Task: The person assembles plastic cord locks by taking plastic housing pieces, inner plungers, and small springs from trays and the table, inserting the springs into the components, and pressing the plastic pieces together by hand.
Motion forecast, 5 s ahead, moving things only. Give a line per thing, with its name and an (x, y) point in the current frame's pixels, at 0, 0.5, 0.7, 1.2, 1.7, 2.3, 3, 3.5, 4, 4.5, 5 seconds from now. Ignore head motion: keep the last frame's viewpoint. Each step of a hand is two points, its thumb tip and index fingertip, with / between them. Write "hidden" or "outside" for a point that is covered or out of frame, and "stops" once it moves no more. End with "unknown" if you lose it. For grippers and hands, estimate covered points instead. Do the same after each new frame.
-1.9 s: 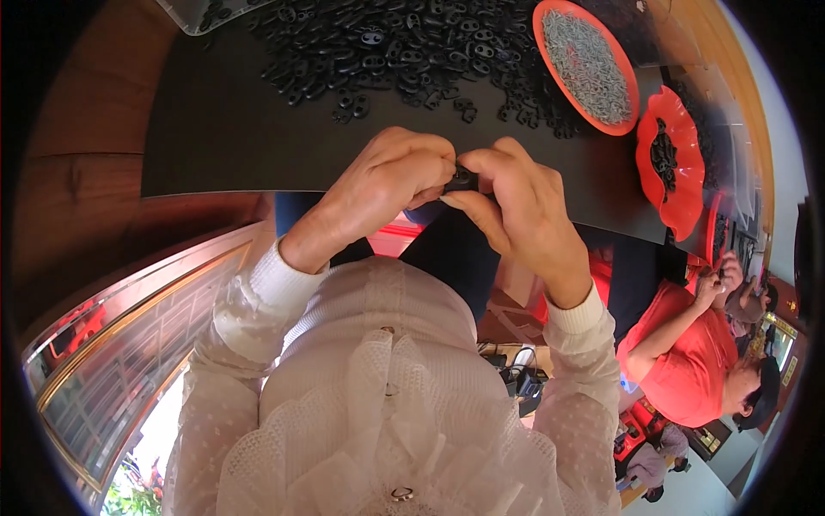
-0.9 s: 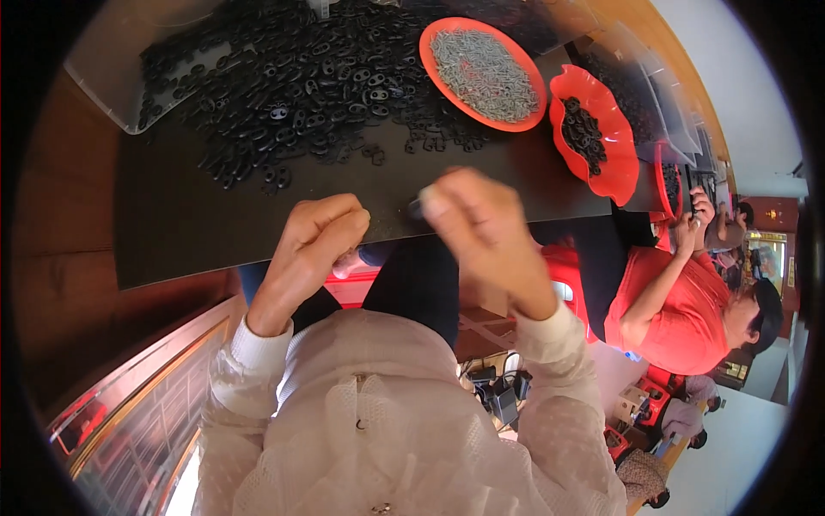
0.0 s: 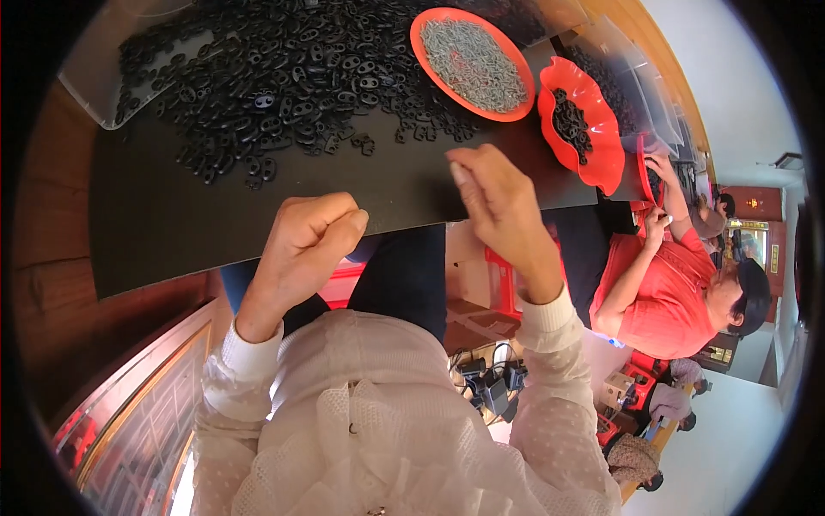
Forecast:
left hand: (359, 217)/(324, 236) (358, 216)/(325, 237) (366, 215)/(334, 233) (371, 218)/(340, 237) (372, 219)/(337, 236) (366, 212)/(335, 230) (360, 207)/(334, 232) (344, 182)/(338, 221) (343, 201)/(335, 226) (348, 212)/(344, 227) (354, 209)/(352, 225)
right hand: (464, 170)/(460, 157) (439, 164)/(435, 155) (441, 157)/(441, 142) (408, 105)/(406, 88) (408, 122)/(400, 104) (404, 129)/(402, 113) (414, 144)/(421, 139) (363, 199)/(358, 191) (360, 204)/(368, 202) (369, 206)/(379, 203) (460, 61)/(467, 54)

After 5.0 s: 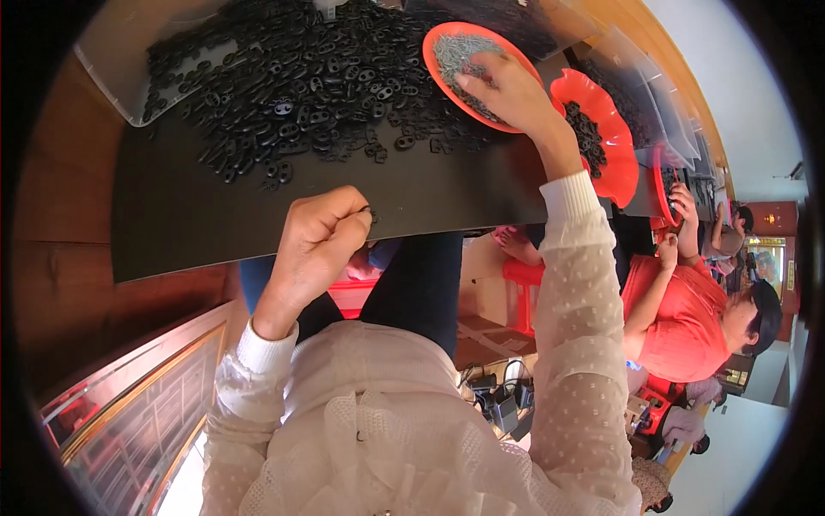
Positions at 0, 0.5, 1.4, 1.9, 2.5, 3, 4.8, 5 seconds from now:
right hand: (470, 73)/(477, 66) (479, 82)/(487, 83) (446, 105)/(458, 122) (378, 187)/(396, 186) (370, 189)/(387, 188) (368, 192)/(385, 191) (373, 207)/(385, 208) (379, 208)/(394, 212)

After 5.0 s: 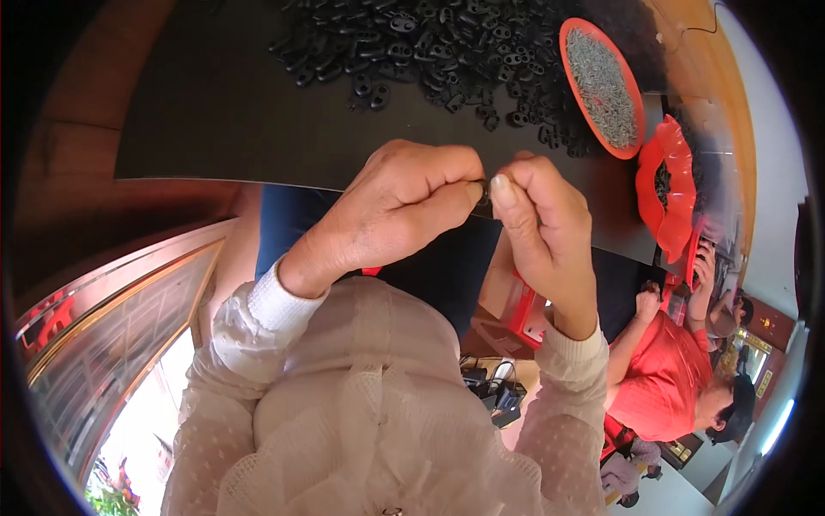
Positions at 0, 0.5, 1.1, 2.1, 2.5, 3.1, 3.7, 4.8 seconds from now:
black plastic plunger: (482, 192) (478, 190) (474, 185) (477, 186) (491, 178) (477, 181) (478, 191) (485, 175)
small metal spring: hidden (491, 189) (487, 186) (491, 185) (502, 174) (490, 177) (490, 191) hidden
black oval cord lock housing: hidden hidden (528, 119) (516, 126) (492, 151) (518, 170) (505, 187) (498, 170)
left hand: (464, 188)/(453, 205) (466, 188)/(455, 201) (459, 185)/(450, 201) (461, 186)/(454, 201) (482, 180)/(471, 198) (468, 175)/(452, 197) (466, 189)/(448, 203) (476, 178)/(473, 197)
right hand: (493, 182)/(502, 191) (520, 173)/(515, 177) (540, 126)/(537, 109) (522, 124)/(518, 107) (503, 145)/(494, 142) (529, 156)/(514, 176) (510, 173)/(511, 198) (484, 173)/(509, 165)

